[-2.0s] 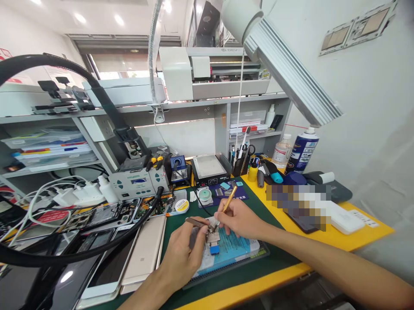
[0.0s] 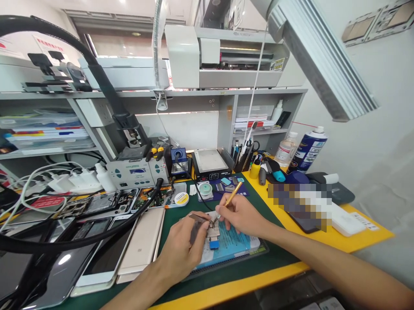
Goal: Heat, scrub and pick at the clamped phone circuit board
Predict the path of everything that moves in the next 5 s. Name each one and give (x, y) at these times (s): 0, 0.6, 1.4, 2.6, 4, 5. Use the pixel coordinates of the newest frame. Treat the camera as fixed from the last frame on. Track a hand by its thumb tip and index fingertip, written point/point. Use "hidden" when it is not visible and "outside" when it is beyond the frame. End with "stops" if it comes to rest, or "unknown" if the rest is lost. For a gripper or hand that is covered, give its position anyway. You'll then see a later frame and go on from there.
metal tweezers: (200, 220) (200, 220) (201, 223) (199, 221) (191, 208) (196, 210)
left hand: (205, 224)/(210, 222) (203, 225)/(210, 222) (204, 227)/(211, 220) (203, 225)/(209, 221) (197, 214)/(201, 213) (203, 216)/(208, 214)

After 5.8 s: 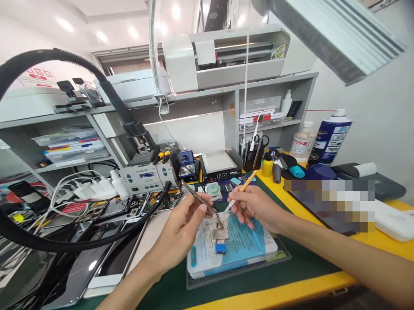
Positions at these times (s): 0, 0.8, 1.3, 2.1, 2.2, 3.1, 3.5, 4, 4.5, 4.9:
metal tweezers: (200, 199) (212, 199) (212, 198) (214, 199) stops
left hand: (206, 203)/(211, 199) (216, 206)/(217, 212) (217, 205)/(221, 204) (220, 205)/(224, 205) (220, 205)/(225, 206) (219, 207)/(224, 205) (219, 209)/(225, 207) (220, 209)/(222, 214) (222, 207)/(224, 204) (219, 203)/(222, 206)

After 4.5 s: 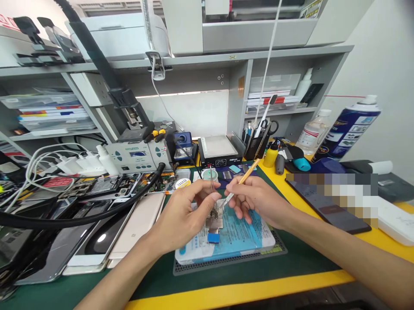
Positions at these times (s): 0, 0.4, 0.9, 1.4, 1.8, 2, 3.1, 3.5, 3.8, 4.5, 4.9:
metal tweezers: (212, 189) (212, 187) (212, 185) (211, 184) (207, 182) (206, 183) (210, 186) stops
gold-handled precision knife: (240, 183) (240, 183) (239, 185) (238, 187) (242, 182) (245, 179) (237, 189) stops
left hand: (218, 195)/(221, 193) (216, 192)/(218, 194) (216, 192)/(219, 195) (216, 192)/(217, 195) (213, 191)/(208, 197) (214, 193)/(208, 199) (215, 198)/(211, 207) stops
right hand: (224, 187)/(227, 194) (224, 188)/(227, 195) (220, 189)/(228, 197) (218, 190)/(228, 199) (223, 185)/(232, 194) (226, 183)/(233, 192) (219, 204)/(225, 207) (219, 206)/(221, 208) (218, 205)/(220, 210) (222, 203)/(227, 209) (221, 203)/(227, 207)

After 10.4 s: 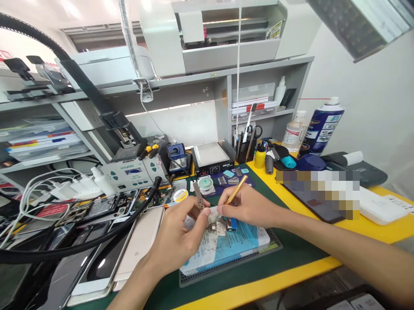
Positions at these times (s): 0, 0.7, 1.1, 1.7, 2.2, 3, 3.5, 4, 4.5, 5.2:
gold-handled precision knife: (232, 196) (230, 198) (231, 197) (231, 193) (231, 193) (230, 197) (230, 198) (232, 201) (235, 205) (234, 206)
right hand: (220, 211)/(224, 215) (215, 215)/(218, 215) (217, 213)/(221, 216) (220, 208)/(223, 210) (220, 208)/(223, 211) (218, 211)/(223, 212) (214, 217)/(219, 216) (217, 216)/(222, 218) (221, 218)/(222, 223) (218, 219)/(217, 223)

